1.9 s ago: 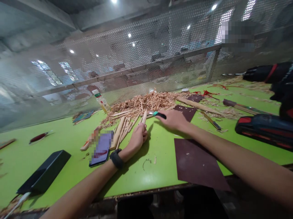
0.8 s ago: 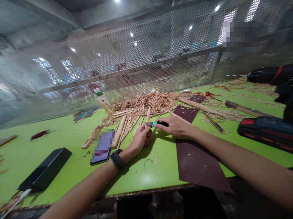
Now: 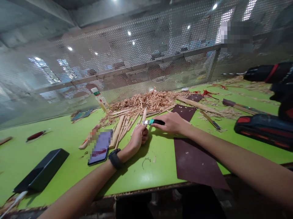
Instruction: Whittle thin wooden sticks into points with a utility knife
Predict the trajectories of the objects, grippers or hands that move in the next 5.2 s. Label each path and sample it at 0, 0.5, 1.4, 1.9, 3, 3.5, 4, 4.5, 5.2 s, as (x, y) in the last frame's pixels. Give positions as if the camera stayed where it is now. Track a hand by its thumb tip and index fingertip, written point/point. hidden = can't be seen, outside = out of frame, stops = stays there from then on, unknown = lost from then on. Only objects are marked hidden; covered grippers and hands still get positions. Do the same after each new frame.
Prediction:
pointed wooden stick: (144, 117) (152, 121) (147, 119) (148, 121) (146, 120) (152, 122) (144, 120) (148, 119) (141, 114)
black and teal utility knife: (156, 122) (168, 106) (159, 121) (164, 109) (159, 119) (172, 103) (159, 120) (162, 115) (165, 109)
left hand: (149, 123)/(144, 132) (155, 126)/(150, 134) (148, 125)/(147, 131) (152, 126)/(149, 131) (149, 123)/(146, 130) (154, 126)/(148, 137) (144, 119)/(148, 129) (146, 121)/(147, 131) (146, 121)/(145, 122)
right hand: (152, 125)/(150, 119) (164, 107)/(165, 106) (155, 123)/(155, 120) (160, 111)/(163, 112) (155, 123)/(155, 120) (167, 104)/(170, 104) (154, 123)/(156, 121) (158, 117)/(161, 117) (160, 111)/(164, 111)

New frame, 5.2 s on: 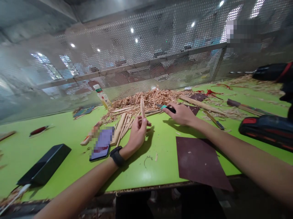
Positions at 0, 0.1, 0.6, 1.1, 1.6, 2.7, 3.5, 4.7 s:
pointed wooden stick: (143, 111) (142, 112) (154, 121) (150, 113) (142, 119) (146, 118) (157, 121) (148, 119)
black and teal utility knife: (167, 108) (166, 110) (164, 109) (171, 105) (163, 118) (159, 120) (181, 97) (160, 120)
left hand: (148, 118)/(147, 120) (148, 118)/(147, 118) (158, 126)/(157, 130) (150, 118)/(149, 118) (143, 115)/(146, 124) (146, 116)/(147, 128) (153, 122)/(154, 134) (148, 119)/(149, 130)
right hand: (162, 109)/(166, 109) (161, 111)/(164, 110) (156, 114)/(158, 113) (160, 107)/(161, 110) (155, 123)/(159, 124) (156, 123)/(155, 118) (173, 98)/(175, 96) (157, 123)/(156, 120)

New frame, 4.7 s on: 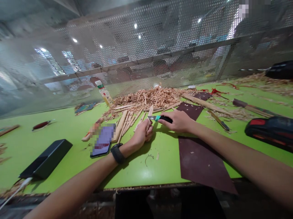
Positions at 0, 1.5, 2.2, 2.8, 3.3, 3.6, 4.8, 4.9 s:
pointed wooden stick: (150, 117) (148, 118) (149, 122) stops
left hand: (150, 117)/(150, 128) (147, 115)/(152, 127) (148, 115)/(149, 134) (148, 116)/(151, 130) (148, 116)/(153, 127) (148, 116)/(154, 126) (149, 116)/(149, 130) (149, 116)/(151, 130)
right hand: (159, 121)/(158, 119) (159, 120)/(159, 118) (159, 127)/(159, 126) (159, 129)/(158, 128) (161, 126)/(160, 125) (162, 123)/(160, 120) (160, 125)/(159, 124) (160, 126)/(159, 126)

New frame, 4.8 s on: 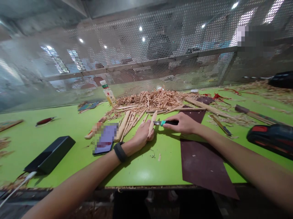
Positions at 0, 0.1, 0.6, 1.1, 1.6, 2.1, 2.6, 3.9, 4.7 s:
left hand: (152, 117)/(152, 131) (152, 117)/(153, 131) (152, 117)/(158, 125) (150, 116)/(157, 124) (152, 117)/(154, 128) (153, 116)/(156, 127) (153, 118)/(156, 127) (153, 118)/(151, 132) (152, 119)/(151, 131)
right hand: (163, 127)/(162, 125) (163, 128)/(162, 128) (164, 131)/(163, 130) (163, 130)/(163, 131) (163, 125)/(162, 124) (161, 128)/(161, 128) (162, 129)/(162, 129) (164, 126)/(166, 128) (164, 127)/(166, 129)

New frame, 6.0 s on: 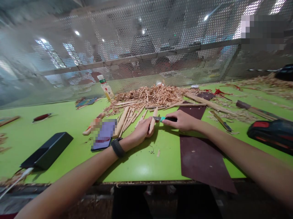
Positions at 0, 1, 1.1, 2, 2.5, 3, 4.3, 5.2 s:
pointed wooden stick: (153, 120) (154, 121) (154, 121) (152, 119) (150, 119) (146, 117) (153, 114) (153, 116)
black and teal utility knife: (167, 119) (167, 119) (167, 119) (167, 119) (166, 121) (169, 112) (165, 117) (176, 102)
left hand: (156, 117)/(153, 129) (154, 118)/(152, 128) (155, 117)/(153, 128) (152, 114)/(152, 128) (151, 112)/(150, 125) (157, 118)/(152, 115) (154, 115)/(153, 123) (153, 117)/(154, 123)
right hand: (162, 122)/(165, 125) (162, 122)/(166, 125) (162, 122)/(166, 125) (162, 122)/(164, 124) (161, 125)/(165, 127) (163, 114)/(164, 115) (160, 120)/(163, 120) (172, 103)/(174, 105)

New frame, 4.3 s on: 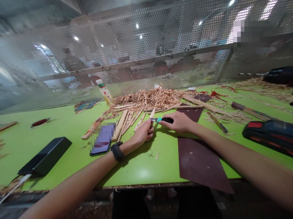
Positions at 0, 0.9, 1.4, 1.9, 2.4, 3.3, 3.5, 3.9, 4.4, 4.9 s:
pointed wooden stick: (152, 117) (151, 119) (150, 116) (151, 117) (151, 118) (151, 114) (150, 114) (146, 112) (150, 113) (152, 115)
black and teal utility knife: (163, 120) (173, 104) (163, 121) (163, 118) (176, 102) (164, 119) (165, 115) (167, 111) (163, 118) (170, 109)
left hand: (153, 118)/(151, 126) (151, 120)/(153, 126) (154, 124)/(148, 129) (152, 123)/(150, 125) (151, 118)/(152, 126) (151, 119)/(150, 126) (151, 119)/(151, 125) (154, 118)/(152, 121) (154, 118)/(151, 123) (157, 122)/(152, 125)
right hand: (159, 123)/(161, 122) (169, 106)/(172, 108) (158, 124)/(162, 125) (160, 121)/(162, 120) (171, 105)/(174, 106) (159, 123)/(162, 123) (161, 117)/(163, 116) (162, 114)/(164, 114) (159, 120)/(161, 119) (165, 111)/(168, 112)

